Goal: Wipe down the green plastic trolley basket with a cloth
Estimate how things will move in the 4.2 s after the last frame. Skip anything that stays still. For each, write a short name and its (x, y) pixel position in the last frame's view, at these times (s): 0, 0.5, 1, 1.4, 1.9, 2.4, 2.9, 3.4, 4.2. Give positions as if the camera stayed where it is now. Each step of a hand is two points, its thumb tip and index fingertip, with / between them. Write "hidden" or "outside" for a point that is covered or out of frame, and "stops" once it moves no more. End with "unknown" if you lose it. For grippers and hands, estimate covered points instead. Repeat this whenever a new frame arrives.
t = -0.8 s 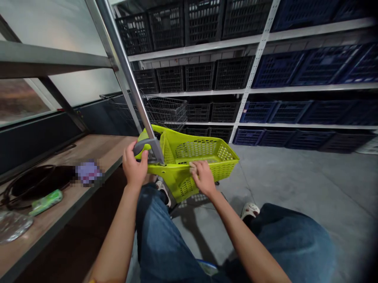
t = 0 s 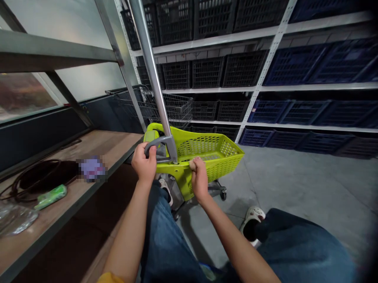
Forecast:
green plastic shopping trolley: (192, 156) (193, 152) (191, 148) (189, 147) (189, 147) (190, 147) (189, 147) (187, 149) (186, 150)
small beige cloth: (193, 164) (208, 165) (183, 172) (197, 162) (189, 178) (188, 184) (184, 187) (187, 167) (185, 187)
left hand: (152, 147)/(150, 145) (149, 144)/(149, 143) (146, 139)/(148, 140) (141, 138)/(148, 139) (141, 137)/(148, 139) (140, 137)/(146, 139) (163, 152)/(144, 142) unknown
right hand: (196, 170)/(194, 159) (210, 169)/(209, 161) (189, 176)/(185, 169) (201, 168)/(198, 161) (194, 181)/(191, 174) (192, 186)/(188, 181) (189, 188)/(185, 183) (192, 172)/(189, 167) (190, 188)/(186, 185)

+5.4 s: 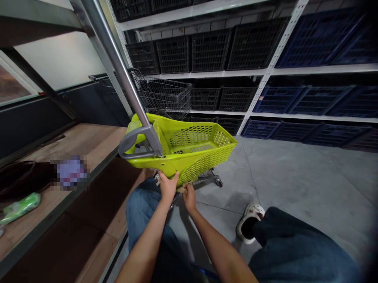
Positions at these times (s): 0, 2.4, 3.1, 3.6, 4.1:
small beige cloth: (182, 189) (157, 172) (198, 155) (201, 156) (191, 164)
right hand: (186, 192)/(185, 188) (169, 173)/(162, 165) (198, 159)/(194, 153) (205, 160)/(202, 151) (196, 168)/(194, 161)

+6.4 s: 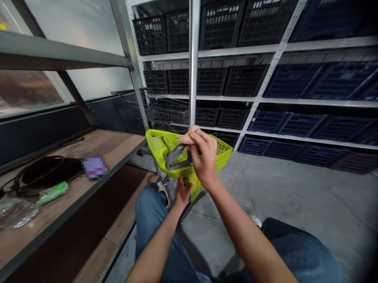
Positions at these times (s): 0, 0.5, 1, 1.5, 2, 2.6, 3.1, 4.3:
green plastic shopping trolley: (189, 156) (190, 157) (190, 156) (188, 158) (187, 154) (189, 151) (191, 152) (201, 158)
small beige cloth: (187, 137) (169, 146) (159, 166) (177, 172) (186, 171) (199, 168) (192, 170) (215, 166)
left hand: (194, 183)/(187, 176) (154, 155)/(160, 153) (161, 159)/(165, 160) (169, 160)/(174, 164) (183, 158)/(186, 159) (185, 154)/(188, 157) (181, 156)/(183, 160) (182, 156)/(183, 163)
right hand: (192, 149)/(188, 137) (175, 157)/(167, 148) (168, 175)/(158, 169) (178, 185)/(172, 178) (193, 179)/(190, 171) (205, 172)/(201, 165) (198, 175)/(196, 168) (218, 161)/(215, 157)

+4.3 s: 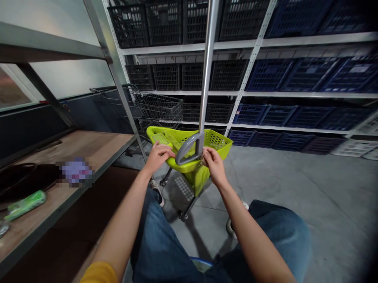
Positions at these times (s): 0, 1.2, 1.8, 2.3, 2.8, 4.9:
green plastic shopping trolley: (190, 151) (205, 160) (201, 163) (196, 166) (193, 167) (191, 180)
small beige cloth: (204, 157) (198, 166) (203, 173) (199, 178) (197, 179) (199, 134)
left hand: (171, 151)/(173, 158) (184, 159)/(173, 145) (163, 151)/(157, 146) (156, 145)/(144, 133) (180, 165)/(159, 158) (163, 153)/(149, 142)
right hand: (206, 152)/(204, 149) (201, 170)/(196, 163) (203, 175)/(202, 171) (200, 183)/(200, 180) (199, 182)/(201, 182) (200, 134)/(199, 134)

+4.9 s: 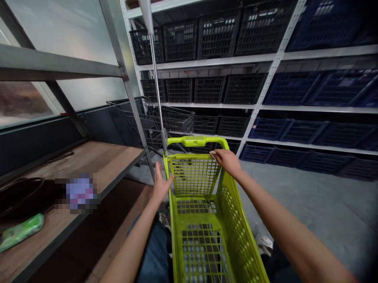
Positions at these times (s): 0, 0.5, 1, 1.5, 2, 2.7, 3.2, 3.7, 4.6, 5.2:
green plastic shopping trolley: (204, 214) (200, 206) (200, 205) (204, 208) (204, 211) (203, 210) (205, 211) stops
small beige cloth: (213, 154) (185, 153) (202, 153) (185, 154) (194, 155) (185, 154) (220, 157) (207, 163) (186, 172) (183, 167)
left hand: (172, 175)/(157, 161) (169, 162)/(165, 148) (171, 162)/(165, 149) (174, 162)/(170, 148) (173, 162)/(169, 149) (172, 162)/(165, 150) (174, 162)/(167, 151) (172, 158)/(170, 151) (173, 161)/(171, 154) (174, 161)/(171, 154)
right hand: (214, 154)/(214, 154) (187, 156)/(185, 153) (204, 153)/(203, 153) (189, 157)/(187, 155) (199, 157)/(197, 156) (195, 156)/(192, 155) (223, 160)/(220, 156) unknown

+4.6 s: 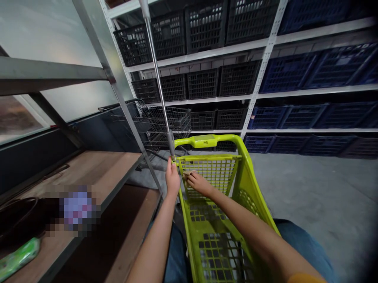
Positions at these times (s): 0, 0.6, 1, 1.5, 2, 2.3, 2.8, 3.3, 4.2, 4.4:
green plastic shopping trolley: (216, 216) (216, 214) (216, 214) (216, 213) (216, 211) (215, 209) stops
small beige cloth: (188, 173) (184, 169) (193, 191) (197, 198) (202, 189) (206, 174) (209, 197) (214, 167) (221, 186) (226, 163)
right hand: (188, 179)/(185, 178) (187, 173)/(184, 171) (194, 194)/(191, 192) (199, 198)/(196, 198) (206, 193)/(201, 190) (211, 175)/(208, 172) (212, 198)/(207, 196) (219, 173)/(215, 169) (223, 188)/(219, 184) (228, 168)/(227, 164)

